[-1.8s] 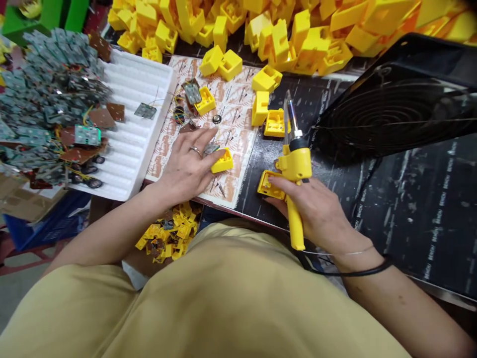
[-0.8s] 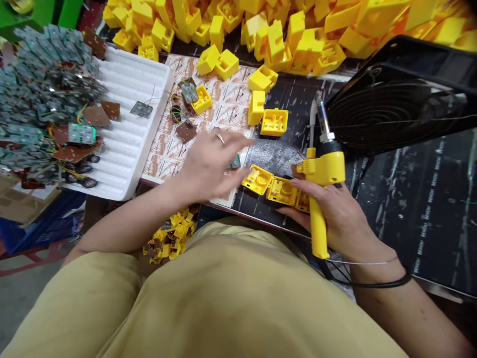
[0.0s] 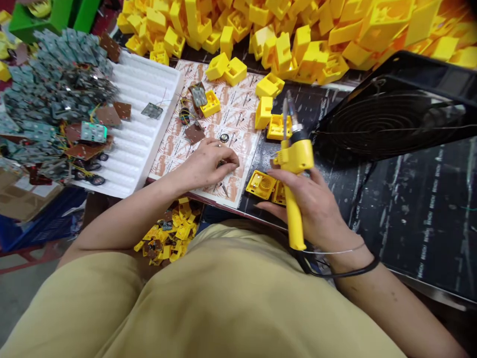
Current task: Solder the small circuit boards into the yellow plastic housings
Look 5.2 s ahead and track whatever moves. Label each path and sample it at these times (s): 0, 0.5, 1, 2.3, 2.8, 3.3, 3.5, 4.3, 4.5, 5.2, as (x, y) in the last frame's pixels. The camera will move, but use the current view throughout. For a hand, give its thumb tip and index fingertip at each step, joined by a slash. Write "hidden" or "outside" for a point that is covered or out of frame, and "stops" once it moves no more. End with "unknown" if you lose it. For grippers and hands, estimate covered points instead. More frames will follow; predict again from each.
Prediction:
yellow soldering gun: (296, 157) (326, 182) (364, 213) hidden (318, 224) (323, 216) (346, 215) (320, 214) (314, 213) (332, 210)
left hand: (235, 163)/(235, 165) (235, 166)/(233, 169) (247, 180)/(244, 183) (247, 184)/(242, 186) (247, 184)/(243, 185) (251, 175)/(245, 165) (220, 157)/(213, 165) (251, 173)/(251, 175) stops

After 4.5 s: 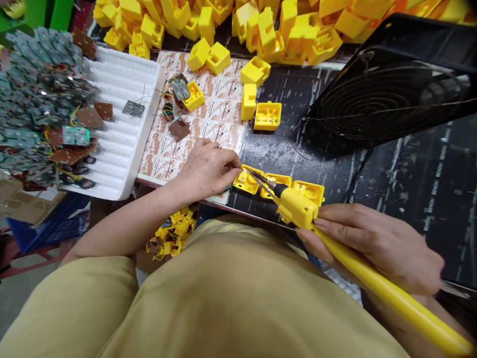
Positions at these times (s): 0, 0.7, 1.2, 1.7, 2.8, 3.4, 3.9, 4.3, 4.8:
yellow soldering gun: (297, 208) (315, 204) (371, 201) (329, 172) (289, 161) (371, 192) (331, 228) (328, 215) (303, 214)
yellow plastic housing: (276, 186) (276, 186) (276, 186) (276, 186) (252, 187) (257, 185) stops
yellow plastic housing: (309, 194) (309, 194) (309, 194) (302, 197) (274, 194) (289, 192) stops
left hand: (237, 168)/(236, 170) (237, 169)/(237, 171) (241, 175)/(242, 160) (159, 150)/(162, 133) (230, 109)/(234, 127) (241, 175)/(245, 176) (240, 182)/(241, 188) (240, 174)/(242, 178) (241, 172)/(242, 178)
right hand: (303, 225)/(312, 228) (319, 227)/(327, 228) (342, 236)/(393, 202) (295, 206)/(297, 191) (261, 201)/(259, 181) (345, 230)/(342, 195) (336, 250)/(343, 233) (338, 244)/(339, 242) (312, 251)/(319, 232)

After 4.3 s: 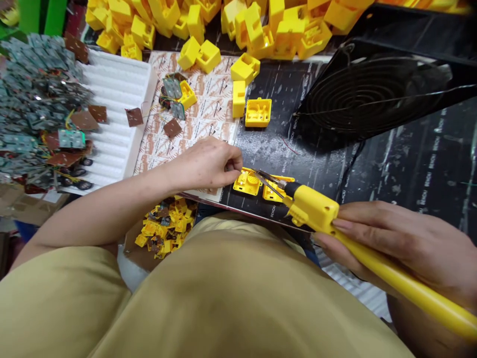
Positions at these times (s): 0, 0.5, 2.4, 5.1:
yellow soldering gun: (313, 210) (291, 209) (316, 213) (321, 162)
left hand: (231, 171)/(234, 176) (233, 170)/(234, 176) (231, 181)/(230, 184) (234, 154)/(241, 136)
right hand: (321, 237)/(324, 235) (299, 245)/(307, 226) (321, 229)/(328, 205) (276, 203)/(283, 185)

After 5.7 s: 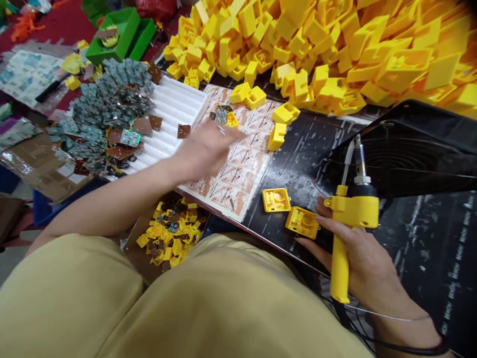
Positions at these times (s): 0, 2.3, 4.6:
yellow soldering gun: (355, 211) (340, 253) (346, 264)
yellow plastic housing: (302, 222) (314, 222) (314, 222)
left hand: (223, 148)/(246, 137) (265, 199)/(261, 197) (269, 204)/(262, 204)
right hand: (303, 235)/(312, 216) (343, 278)/(359, 276) (352, 285)/(364, 281)

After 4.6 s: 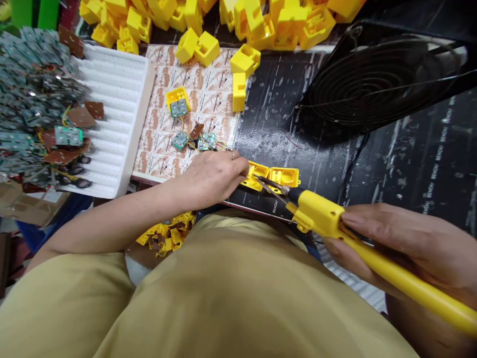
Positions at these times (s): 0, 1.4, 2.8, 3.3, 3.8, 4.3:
yellow soldering gun: (317, 215) (339, 149) (297, 115) (285, 135) (299, 168) (313, 200)
yellow plastic housing: (256, 176) (255, 198) (246, 196) stops
small green circuit board with wires: (206, 142) (206, 142) (259, 153) (251, 173) hidden hidden
left hand: (242, 174)/(237, 175) (251, 208)/(255, 185) (233, 148)/(237, 154) (260, 151)/(258, 153) (236, 160)/(238, 160) (238, 165)/(237, 168)
right hand: (325, 234)/(334, 227) (289, 205)/(293, 179) (254, 170)/(267, 143) (247, 183)/(261, 160) unknown

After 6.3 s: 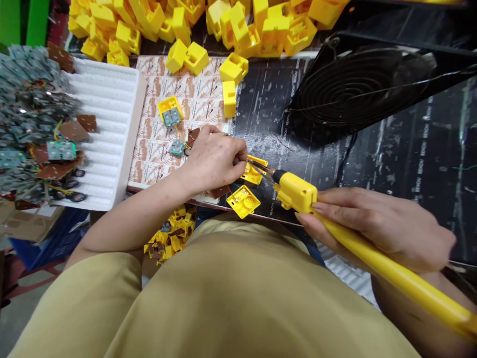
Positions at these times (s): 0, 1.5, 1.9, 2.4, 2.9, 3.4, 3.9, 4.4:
yellow soldering gun: (296, 193) hidden (214, 132) (302, 140) (334, 155) (328, 158) (340, 146) (301, 141)
yellow plastic housing: (254, 169) (254, 169) (240, 146) (256, 166) (199, 204) hidden hidden hidden
yellow plastic housing: (243, 201) (243, 201) (244, 198) (245, 195) (191, 231) hidden hidden hidden
yellow plastic housing: (230, 98) (230, 98) (230, 98) (230, 98) (230, 98) (230, 98) (222, 158) (218, 178)
yellow plastic housing: (233, 69) (233, 69) (233, 69) (233, 69) (233, 69) (233, 69) (252, 134) (240, 187)
left hand: (241, 161)/(241, 164) (183, 136)/(184, 138) (183, 138)/(185, 140) (191, 155)/(202, 130) (184, 216)/(187, 216) (244, 103)/(243, 64) (244, 141)/(259, 125) (239, 152)/(224, 152)

